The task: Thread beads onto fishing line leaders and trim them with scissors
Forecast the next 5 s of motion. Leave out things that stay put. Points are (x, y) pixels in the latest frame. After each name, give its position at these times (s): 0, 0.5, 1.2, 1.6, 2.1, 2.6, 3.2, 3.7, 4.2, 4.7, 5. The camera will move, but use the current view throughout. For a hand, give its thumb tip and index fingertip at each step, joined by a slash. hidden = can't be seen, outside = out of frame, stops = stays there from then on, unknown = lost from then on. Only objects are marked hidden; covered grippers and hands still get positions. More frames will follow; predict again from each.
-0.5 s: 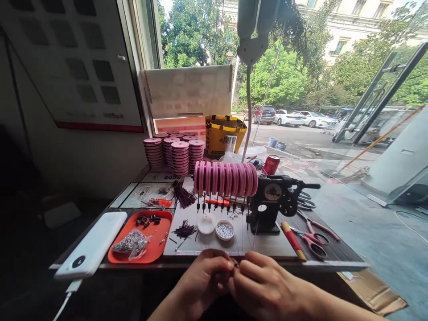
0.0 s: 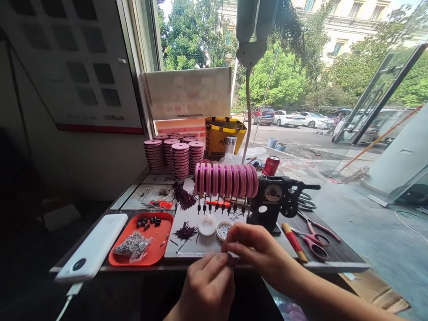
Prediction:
fishing line leader with black beads: (246, 219) (245, 236) (244, 236) (245, 229) (245, 236) (244, 236) (245, 220) (244, 237) (244, 223) (244, 239) (248, 240)
left hand: (229, 269)/(241, 273) (234, 268)/(231, 270) (229, 269)/(228, 268) (227, 265)/(231, 270) (227, 269)/(226, 266) (229, 270)/(225, 265) (218, 270)/(230, 264) (227, 273)/(225, 271) (218, 266)/(227, 266) (235, 282)/(232, 279) (243, 286)/(236, 281)
right hand: (224, 248)/(229, 251) (232, 285)/(229, 292) (234, 283)/(229, 287) (223, 261)/(227, 270) (233, 282)/(228, 285) (230, 294)/(229, 296) (215, 245)/(221, 249) (229, 293)/(227, 294) (214, 250)/(220, 254) (248, 282)/(239, 288) (252, 302)/(240, 301)

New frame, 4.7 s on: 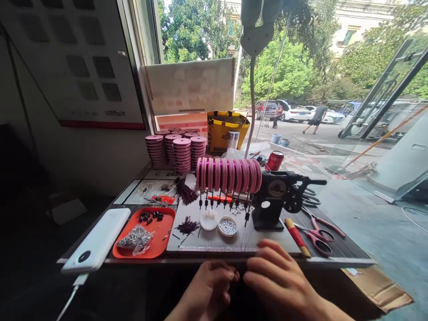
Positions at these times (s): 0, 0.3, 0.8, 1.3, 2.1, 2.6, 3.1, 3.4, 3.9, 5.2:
left hand: (235, 275)/(231, 273) (243, 280)/(236, 275) (249, 280)/(244, 278) (248, 279)/(245, 290) (253, 286)/(250, 289) (248, 287)/(248, 290) (239, 301)/(247, 290) (242, 300)/(245, 288) (249, 280)/(245, 277) (247, 265)/(242, 274)
right hand: (248, 277)/(239, 282) (252, 295)/(240, 294) (252, 288)/(253, 296) (258, 308)/(261, 320) (266, 278)/(284, 294) (253, 273)/(256, 281) (252, 278)/(252, 285) (249, 282)/(248, 286) (252, 295)/(245, 294) (262, 253)/(262, 259)

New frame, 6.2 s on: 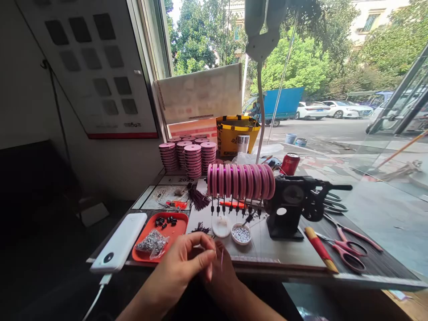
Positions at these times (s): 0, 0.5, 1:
thin metal needle tool: hidden (227, 251) (233, 262)
fishing line leader with black beads: (243, 228) (233, 228) (237, 232)
left hand: (222, 252)/(214, 259) (213, 240)/(212, 242) (217, 257)/(219, 254)

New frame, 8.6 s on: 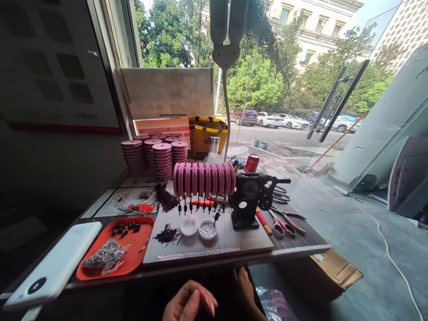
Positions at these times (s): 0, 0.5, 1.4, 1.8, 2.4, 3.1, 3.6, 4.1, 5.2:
pink-handled scissors: (280, 224) (280, 224) (242, 288) (240, 290) (241, 289) (244, 291) (269, 266) hidden (285, 239)

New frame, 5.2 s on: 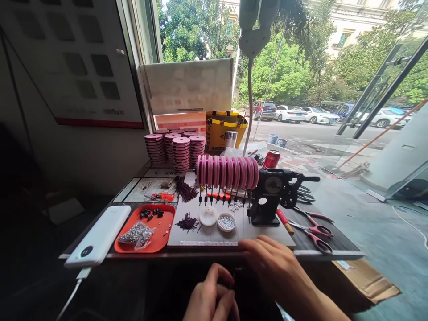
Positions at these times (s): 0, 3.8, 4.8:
left hand: (233, 281)/(232, 283) (219, 299)/(210, 305) (216, 297)/(217, 306)
right hand: (250, 249)/(240, 250) (222, 301)/(219, 302) (223, 290)/(221, 300)

